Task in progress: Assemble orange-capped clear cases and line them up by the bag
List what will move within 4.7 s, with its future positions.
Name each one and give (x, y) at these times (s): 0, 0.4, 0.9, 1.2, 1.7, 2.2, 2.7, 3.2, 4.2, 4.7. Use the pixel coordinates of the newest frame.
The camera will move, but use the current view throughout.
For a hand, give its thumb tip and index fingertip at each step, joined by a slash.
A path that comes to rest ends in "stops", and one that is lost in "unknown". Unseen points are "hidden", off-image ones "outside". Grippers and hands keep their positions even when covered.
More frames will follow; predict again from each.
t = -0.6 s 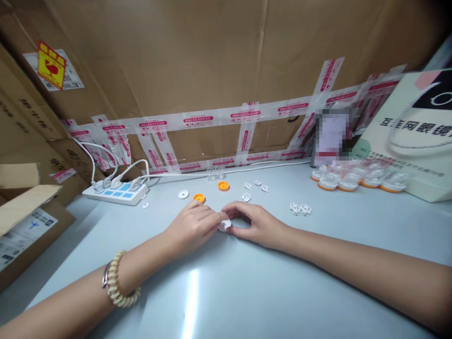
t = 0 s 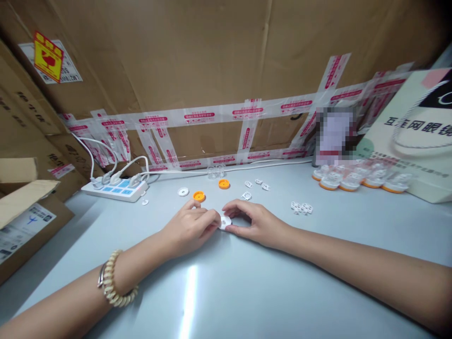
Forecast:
tiny white gear: hidden hidden (162, 233) (183, 228) (227, 218) (223, 221) (223, 221) (224, 221) hidden hidden
left hand: (213, 222)/(217, 227) (202, 212)/(205, 211) (158, 240)/(162, 234) (162, 223)/(165, 226) (223, 218)/(226, 221) (219, 228)/(226, 227) (217, 227)/(224, 229) (217, 227)/(223, 229) (215, 217)/(216, 216) (228, 187)/(233, 183)
right hand: (227, 228)/(223, 214) (228, 229)/(224, 217) (226, 229)/(225, 220) (231, 219)/(230, 213) (232, 221)/(224, 221) (234, 223)/(226, 228) (234, 225)/(224, 228) (233, 224)/(225, 228) (230, 236)/(222, 217) (232, 238)/(225, 222)

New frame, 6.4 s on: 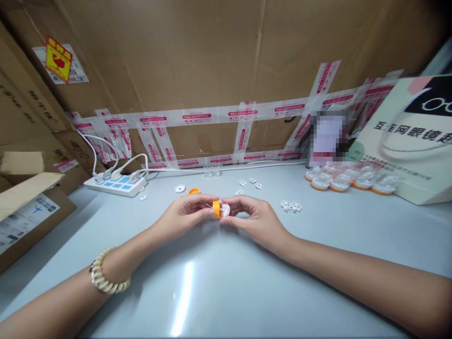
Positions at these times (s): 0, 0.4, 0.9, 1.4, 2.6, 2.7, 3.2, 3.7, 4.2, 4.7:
white round base: (225, 210) (225, 212) (225, 214) (225, 213) (225, 214) (225, 213) (225, 209) (217, 224) (217, 228) (216, 229)
orange cap: (216, 209) (217, 210) (217, 211) (218, 211) (219, 212) (220, 211) (220, 208) (215, 217) (217, 221) (216, 222)
white perforated lens holder: (285, 204) (285, 204) (285, 204) (285, 204) (285, 204) (285, 204) (285, 204) (285, 204) (285, 204) (277, 191)
left hand: (215, 212)/(221, 203) (216, 213)/(223, 206) (217, 212)/(224, 208) (219, 213)/(223, 206) (219, 212)/(219, 207) (219, 213)/(220, 208) (221, 214)/(222, 207) (220, 225)/(222, 214) (217, 232)/(223, 217) (217, 233)/(223, 218)
right hand: (221, 221)/(219, 206) (223, 223)/(219, 208) (223, 224)/(218, 210) (223, 222)/(218, 209) (224, 223)/(215, 208) (225, 222)/(214, 207) (224, 221)/(219, 208) (223, 232)/(226, 209) (272, 201)/(276, 196) (274, 201)/(278, 196)

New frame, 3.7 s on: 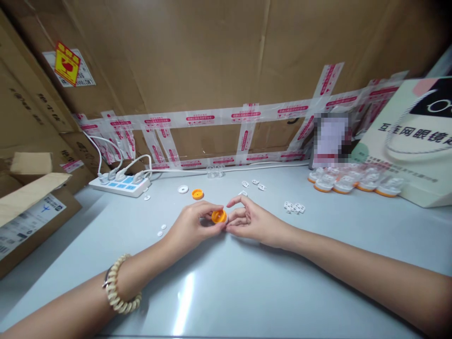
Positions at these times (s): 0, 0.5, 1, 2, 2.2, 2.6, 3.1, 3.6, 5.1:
white perforated lens holder: (289, 205) (289, 205) (280, 193) (210, 195) (212, 198) (213, 202) (220, 211) (220, 213) (225, 217)
small white basket flap: (243, 193) (243, 193) (243, 193) (241, 195) (241, 196) (243, 194) (227, 208) (225, 211) (230, 214)
left hand: (224, 225)/(226, 214) (221, 232)/(227, 218) (221, 233)/(227, 218) (205, 200)/(206, 197) (207, 202)/(208, 200) (209, 206)/(212, 205) (217, 214)/(220, 214) (217, 216)/(219, 216) (220, 221)/(223, 220)
right hand: (228, 232)/(230, 210) (275, 202)/(279, 198) (277, 202)/(282, 197) (242, 197)/(239, 190) (241, 199)/(238, 200) (240, 200)/(245, 197) (226, 212)/(219, 206) (228, 213)/(216, 210) (225, 219)/(231, 208)

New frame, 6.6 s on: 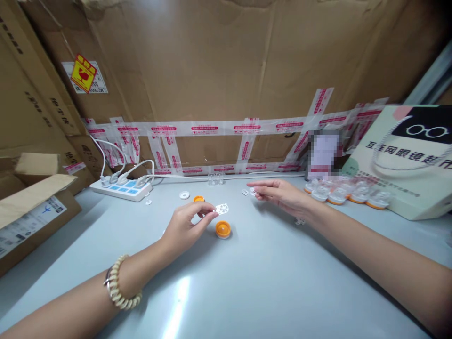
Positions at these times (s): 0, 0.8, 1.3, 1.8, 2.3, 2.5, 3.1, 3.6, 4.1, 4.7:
white perforated lens holder: (222, 209) (225, 213) (226, 219) (225, 219) (229, 222) (232, 217) (225, 217) stops
small white basket flap: (253, 192) (238, 207) (230, 215) (227, 218) (232, 219) (233, 216) hidden hidden hidden hidden
left hand: (215, 213)/(216, 214) (218, 218)/(219, 218) (222, 224)/(224, 225) (221, 223)/(223, 225) (223, 226)/(224, 229) (224, 227)/(221, 228) (228, 231)/(224, 223) (228, 230)/(225, 223) (227, 232)/(226, 225) (225, 231)/(226, 226)
right hand: (253, 190)/(249, 185) (239, 204)/(235, 196) (233, 215)/(225, 213) (232, 220)/(225, 220) (228, 222)/(229, 217) (227, 222)/(231, 212) (229, 217)/(218, 212) (228, 218)/(224, 223) (226, 222)/(222, 227) (230, 186)/(230, 183)

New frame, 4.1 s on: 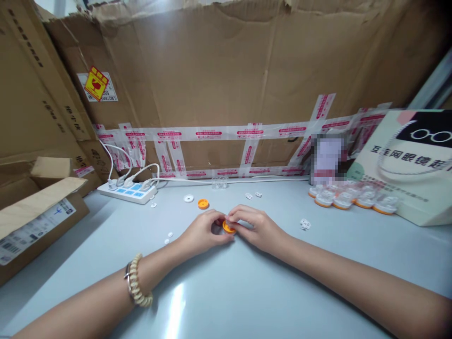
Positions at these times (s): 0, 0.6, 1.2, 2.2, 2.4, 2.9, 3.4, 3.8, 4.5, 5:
orange cap: (229, 227) (228, 228) (226, 229) (227, 229) (228, 228) (231, 218) (229, 220) (233, 222) (221, 220) hidden
white perforated lens holder: (230, 221) (229, 221) (227, 222) (228, 220) (229, 220) (235, 205) (234, 207) (238, 207) (230, 211) hidden
clear plastic cup: (225, 185) (225, 185) (227, 183) (228, 219) (229, 218) (235, 206) (234, 206) (238, 207) (230, 210) (298, 182)
left hand: (233, 235)/(231, 228) (231, 234)/(231, 230) (227, 236)/(229, 231) (231, 236)/(230, 228) (233, 238)/(228, 225) (236, 223)/(240, 216) (233, 224)/(238, 218) (238, 226)/(239, 218) (235, 227)/(221, 216) (209, 206)/(208, 199)
right hand: (232, 225)/(227, 230) (235, 189)/(234, 186) (224, 181)/(228, 174) (227, 228)/(227, 221) (227, 225)/(229, 218) (235, 210)/(240, 204) (235, 216)/(240, 209) (235, 210)/(245, 207) (223, 223)/(229, 204) (291, 186)/(292, 179)

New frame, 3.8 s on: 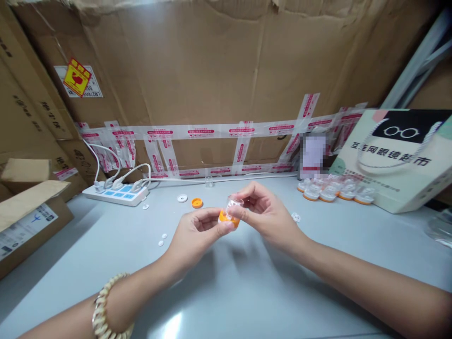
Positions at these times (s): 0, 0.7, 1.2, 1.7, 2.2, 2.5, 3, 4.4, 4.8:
white round base: (182, 198) (182, 198) (182, 198) (182, 198) (182, 198) (182, 198) (182, 198) (182, 198) (227, 231)
orange cap: (228, 219) (216, 218) hidden hidden hidden hidden hidden hidden hidden
clear plastic cup: (233, 204) (225, 208) (288, 178) hidden hidden hidden hidden hidden hidden
white plastic gear: (145, 206) (145, 206) (145, 206) (145, 206) (145, 206) (202, 210) (229, 233) hidden hidden
left hand: (233, 223)/(233, 215) (231, 225)/(216, 214) (204, 204)/(203, 198) (142, 182)/(141, 184) (146, 206)/(145, 207) (199, 209)/(197, 211) (212, 218)/(212, 217) (220, 222)/(220, 210) (154, 227)/(158, 229)
right hand: (230, 207)/(240, 204) (219, 221)/(224, 201) (281, 182)/(282, 175) (291, 188)/(291, 180) (292, 189)/(294, 183) (278, 174)/(282, 169) (262, 181)/(263, 180) (243, 210)/(243, 209) (234, 240)/(226, 224)

